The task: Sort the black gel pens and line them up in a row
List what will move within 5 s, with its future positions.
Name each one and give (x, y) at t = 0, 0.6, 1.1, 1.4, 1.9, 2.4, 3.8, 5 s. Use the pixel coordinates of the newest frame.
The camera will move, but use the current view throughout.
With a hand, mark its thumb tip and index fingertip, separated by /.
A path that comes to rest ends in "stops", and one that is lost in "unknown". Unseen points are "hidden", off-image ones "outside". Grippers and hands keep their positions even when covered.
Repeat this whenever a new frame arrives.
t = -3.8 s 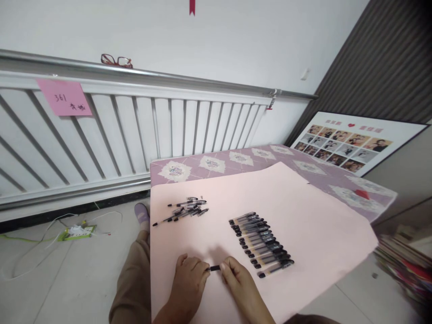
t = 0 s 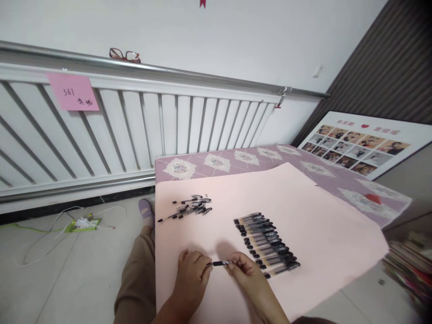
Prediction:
black gel pen: (210, 264) (209, 265) (210, 266) (211, 266) (210, 264) (204, 257) (204, 255) (213, 268)
clear and black pen cap: hidden hidden hidden hidden hidden hidden (220, 220) (229, 270)
small metal pen tip cone: (227, 263) (227, 266) (226, 266) (227, 267) (231, 261) hidden hidden (218, 223)
left hand: (208, 265)/(213, 264) (208, 265)/(214, 264) (208, 264)/(214, 263) (209, 264)/(215, 264) (208, 263)/(214, 262) (202, 259)/(208, 256) (201, 258)/(207, 254) (210, 267)/(215, 268)
right hand: (227, 262)/(228, 262) (226, 267)/(227, 268) (227, 264)/(232, 275) (227, 262)/(235, 278) (231, 258)/(232, 260) (221, 242)/(217, 243) (218, 219)/(215, 218) (223, 271)/(221, 269)

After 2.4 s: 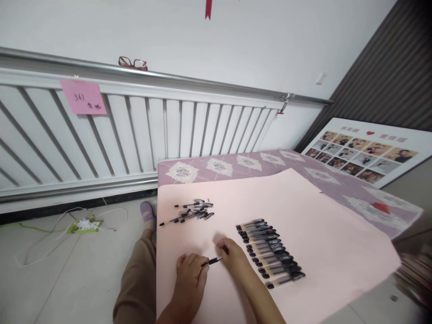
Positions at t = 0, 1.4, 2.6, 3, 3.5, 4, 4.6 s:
black gel pen: (206, 264) (205, 261) (215, 275) (214, 275) (217, 278) (222, 282) (262, 248)
clear and black pen cap: hidden (222, 225) (231, 278) (226, 276) (228, 280) (231, 285) hidden
left hand: (203, 266)/(210, 262) (202, 264)/(208, 260) (211, 274)/(216, 275) (210, 273)/(216, 277) (214, 275)/(218, 279) (217, 280)/(221, 281) (216, 280)/(219, 277)
right hand: (223, 249)/(218, 249) (220, 225)/(217, 223) (225, 279)/(222, 277) (222, 275)/(220, 279) (223, 278)/(223, 286) (231, 289)/(225, 286) (275, 249)/(266, 247)

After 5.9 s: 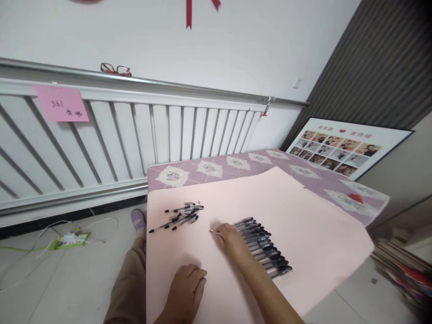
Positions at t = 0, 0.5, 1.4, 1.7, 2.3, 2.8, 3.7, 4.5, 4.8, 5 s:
black gel pen: hidden (185, 221) (190, 249) (193, 250) (196, 250) (197, 253) (202, 264) (201, 270) stops
small metal pen tip cone: (211, 230) (211, 230) (211, 230) (211, 230) (211, 230) (216, 235) (218, 252) (225, 257) (220, 261) (221, 261)
left hand: (201, 278)/(206, 276) (198, 274)/(205, 272) (194, 273)/(201, 260) (191, 270)/(197, 251) (194, 270)/(199, 256) (193, 269)/(201, 262) (192, 273)/(202, 260) (199, 275)/(206, 270) stops
right hand: (220, 234)/(215, 233) (192, 221)/(188, 217) (198, 245)/(193, 241) (202, 253)/(197, 253) (214, 230)/(210, 230) (217, 235)/(213, 236) (224, 258)/(222, 255) (228, 256)/(227, 252) (224, 258)/(222, 255) (224, 259)/(222, 255)

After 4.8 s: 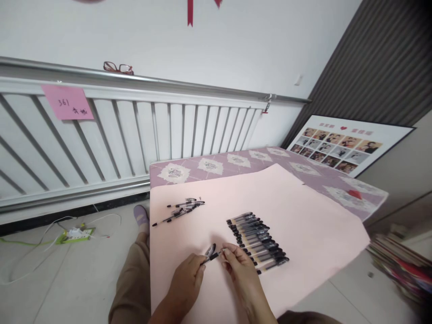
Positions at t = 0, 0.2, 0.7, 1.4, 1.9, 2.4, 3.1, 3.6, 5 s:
right hand: (225, 249)/(223, 246) (225, 249)/(223, 246) (227, 251)/(225, 247) (222, 258)/(220, 255) (221, 262)/(223, 269) (220, 261)/(226, 277) (221, 262)/(222, 270) (220, 259)/(226, 272) (220, 258)/(222, 269)

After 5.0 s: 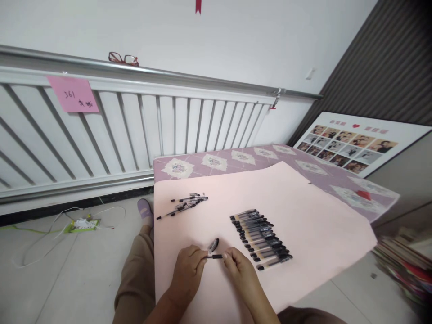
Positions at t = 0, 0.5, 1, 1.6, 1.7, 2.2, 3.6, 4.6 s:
black gel pen: (209, 257) (208, 257) (203, 252) (202, 254) (203, 254) (206, 256) (209, 256) (218, 254)
clear and black pen cap: (214, 245) (214, 245) (215, 244) (232, 249) (236, 250) (230, 255) (222, 253) (227, 252)
right hand: (224, 253)/(226, 263) (223, 252)/(228, 265) (224, 245)/(215, 235) (228, 248)/(225, 247) (232, 248)/(230, 246) (224, 254)/(223, 254) (216, 251)/(217, 252) (227, 248)/(227, 248)

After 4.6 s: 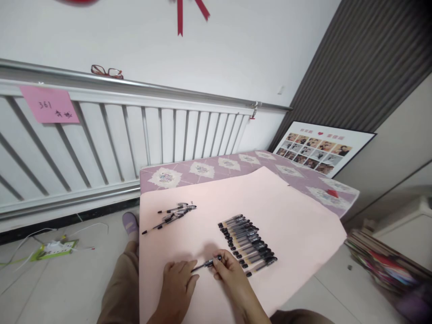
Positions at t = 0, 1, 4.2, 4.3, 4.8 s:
black gel pen: (205, 264) (248, 237) hidden hidden hidden
left hand: (194, 273)/(198, 265) (192, 272)/(198, 266) (175, 232)/(177, 232) stops
right hand: (214, 256)/(214, 256) (260, 231)/(261, 230) (201, 238)/(201, 242) (199, 232)/(198, 237) (192, 208)/(190, 211)

